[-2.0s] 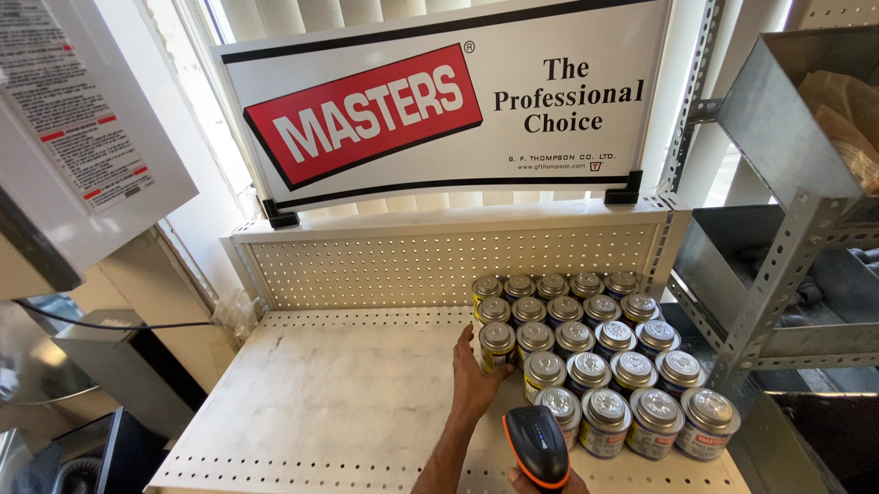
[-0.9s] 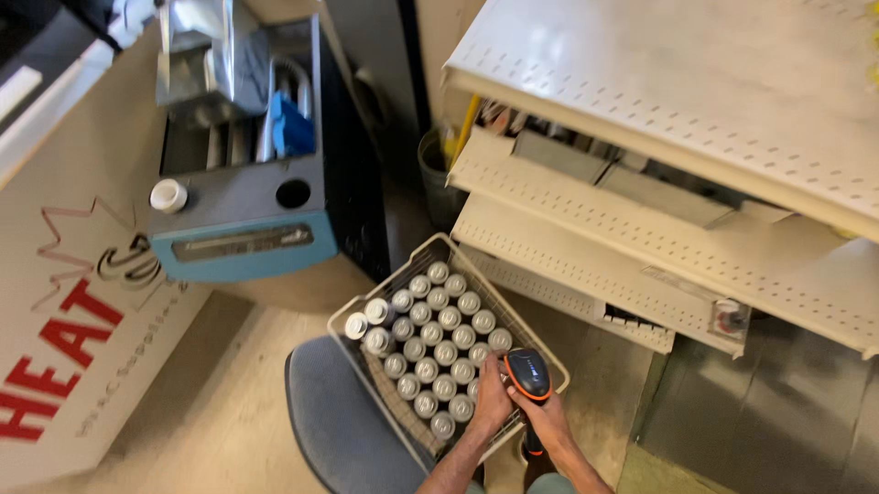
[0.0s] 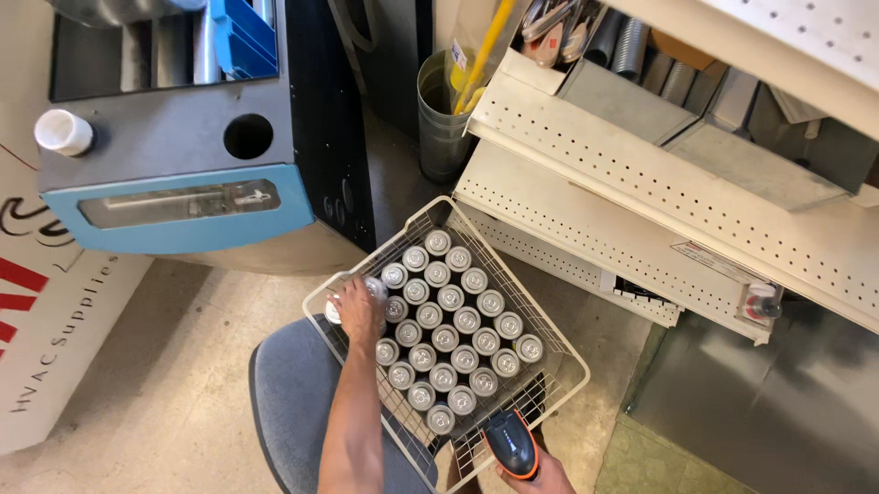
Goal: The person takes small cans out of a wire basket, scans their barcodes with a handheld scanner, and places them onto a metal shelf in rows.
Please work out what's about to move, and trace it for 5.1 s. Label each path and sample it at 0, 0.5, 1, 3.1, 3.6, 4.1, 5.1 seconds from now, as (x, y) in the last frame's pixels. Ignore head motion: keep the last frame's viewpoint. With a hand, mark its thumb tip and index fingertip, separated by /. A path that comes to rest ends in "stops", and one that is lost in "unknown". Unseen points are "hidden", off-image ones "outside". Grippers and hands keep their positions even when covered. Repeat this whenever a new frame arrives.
black and orange barcode scanner: (511, 443) (567, 439) outside hidden hidden outside (599, 408)
small metal can with printed label: (372, 291) (481, 384) outside outside outside outside outside
left hand: (369, 311)/(358, 279) (474, 343)/(448, 283) outside/(780, 374) outside outside outside (578, 399)/(561, 358)
right hand: (495, 470)/(505, 438) (548, 487)/(551, 418) outside unknown

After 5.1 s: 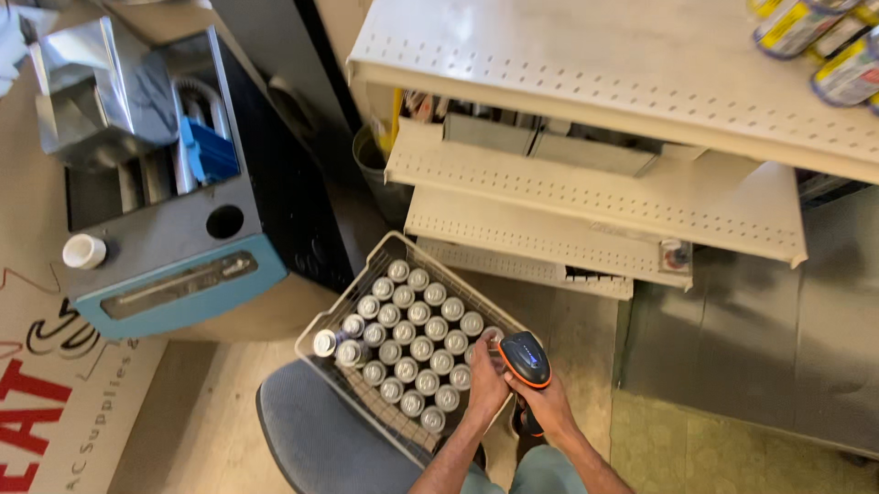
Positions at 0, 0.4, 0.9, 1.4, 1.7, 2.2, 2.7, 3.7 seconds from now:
black and orange barcode scanner: (525, 360) (455, 383) (383, 371) (383, 371) (408, 363) (505, 380) (641, 402) (691, 387)
small metal can with printed label: (350, 354) (350, 354) (350, 354) (347, 357) (363, 349) (445, 311) (568, 306) (639, 311)
left hand: (510, 358)/(495, 331) (454, 386)/(441, 368) (375, 379)/(349, 370) (362, 356)/(334, 357) (370, 349)/(350, 344) (444, 302)/(437, 280) (578, 292)/(572, 267) (671, 302)/(650, 267)
right hand: (507, 374)/(513, 369) (445, 401)/(451, 401) (376, 392)/(383, 378) (377, 392)/(384, 381) (402, 392)/(405, 370) (501, 413)/(503, 396) (629, 444)/(622, 403) (679, 437)/(674, 381)

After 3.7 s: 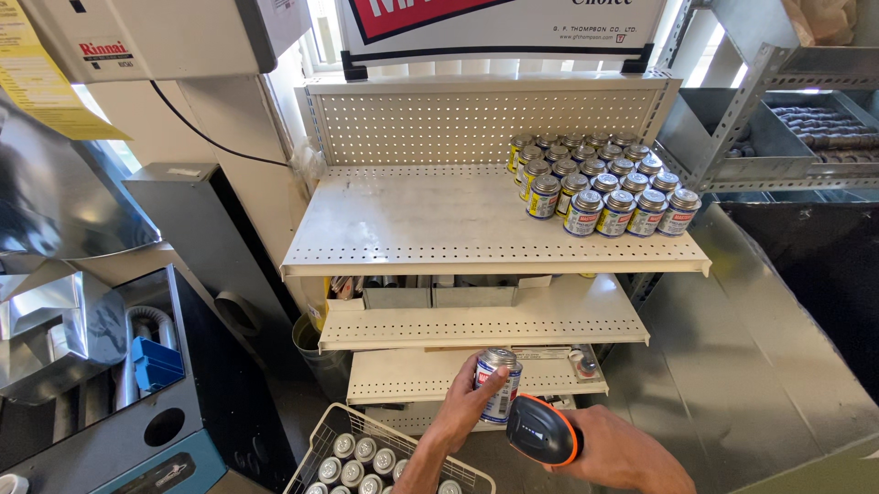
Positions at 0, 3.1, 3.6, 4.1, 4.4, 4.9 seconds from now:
black and orange barcode scanner: (543, 429) hidden (504, 352) outside outside outside
small metal can with printed label: (496, 386) (540, 219) stops
left hand: (502, 368)/(498, 355) (564, 240)/(529, 210) (484, 340)/(462, 306) outside outside outside

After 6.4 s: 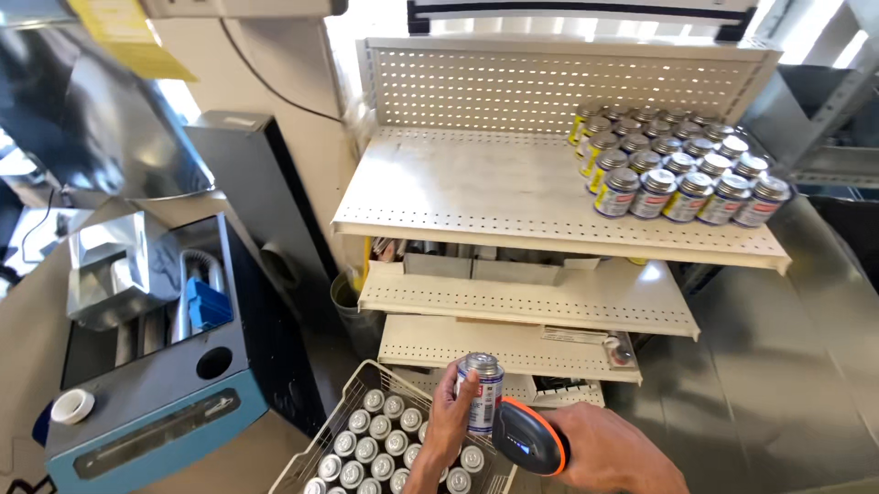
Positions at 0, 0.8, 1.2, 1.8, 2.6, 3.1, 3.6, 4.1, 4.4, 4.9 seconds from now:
black and orange barcode scanner: (529, 436) (597, 376) (617, 295) (619, 226) (608, 233) (609, 218) (612, 205) (520, 292) (473, 405) outside
small metal can with printed label: (479, 392) (523, 350) (570, 253) (580, 141) (556, 116) stops
left hand: (469, 373)/(481, 363) (533, 348)/(514, 318) (585, 253)/(558, 232) (596, 144)/(564, 128) (574, 116)/(544, 110) (574, 129)/(542, 114) (575, 154)/(537, 146) (508, 266)/(493, 244) (457, 385)/(456, 373) outside
right hand: (551, 462)/(538, 450) (565, 401)/(571, 389) (590, 308)/(597, 318) (600, 236)/(601, 241) (588, 241)/(595, 239) (593, 227)/(595, 230) (591, 218)/(593, 229) (502, 312)/(515, 324) (458, 426)/(462, 426) outside

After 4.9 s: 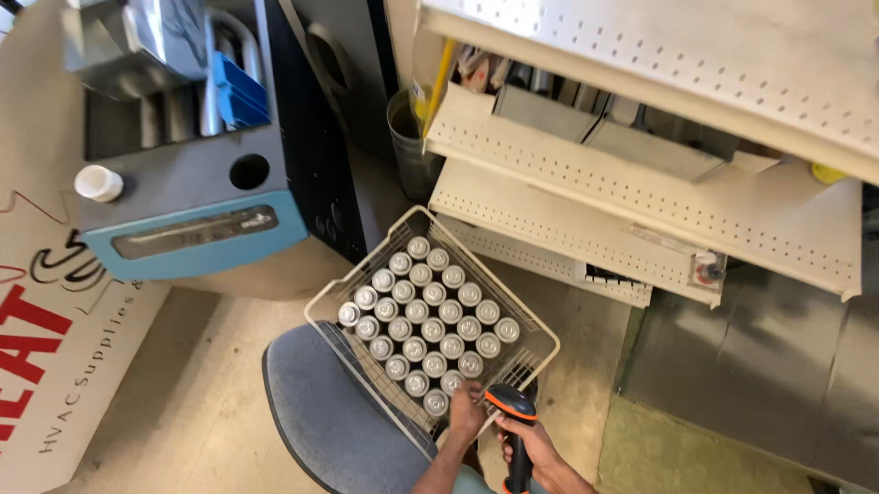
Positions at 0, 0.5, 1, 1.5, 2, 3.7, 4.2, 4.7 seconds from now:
black and orange barcode scanner: (511, 403) (508, 443) (525, 416) (620, 429) (703, 439) hidden hidden (871, 99)
small metal can with printed label: (435, 402) (437, 385) (445, 398) (588, 411) (699, 432) outside outside outside
left hand: (479, 406)/(482, 383) (449, 403)/(421, 399) (448, 408)/(413, 384) (525, 351)/(523, 296) (600, 338)/(594, 282) outside outside outside
right hand: (498, 414)/(497, 421) (495, 462)/(495, 457) (515, 435)/(508, 429) (625, 479)/(614, 444) (711, 486)/(693, 449) unknown

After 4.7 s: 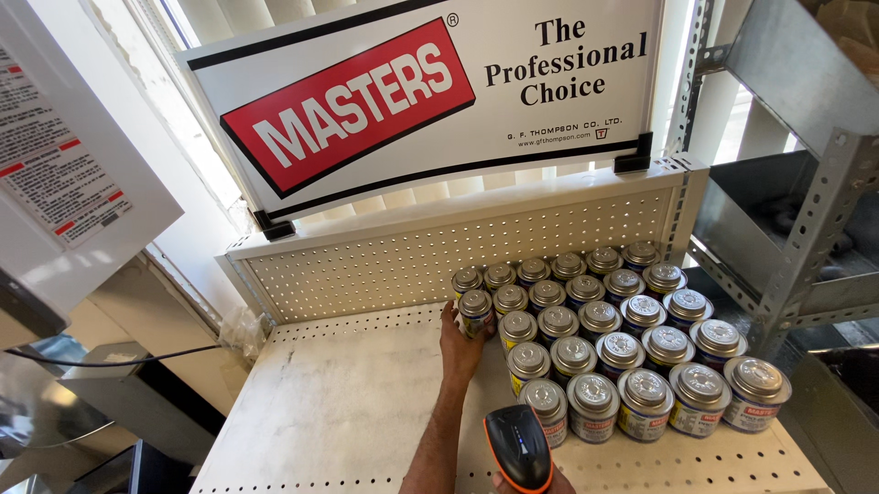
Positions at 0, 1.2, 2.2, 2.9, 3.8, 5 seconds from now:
black and orange barcode scanner: (518, 447) outside outside outside outside outside
small metal can with printed label: (475, 312) hidden hidden (458, 327) stops
left hand: (492, 328)/(451, 301) outside outside outside outside outside
right hand: (494, 472)/(505, 458) outside outside outside outside outside

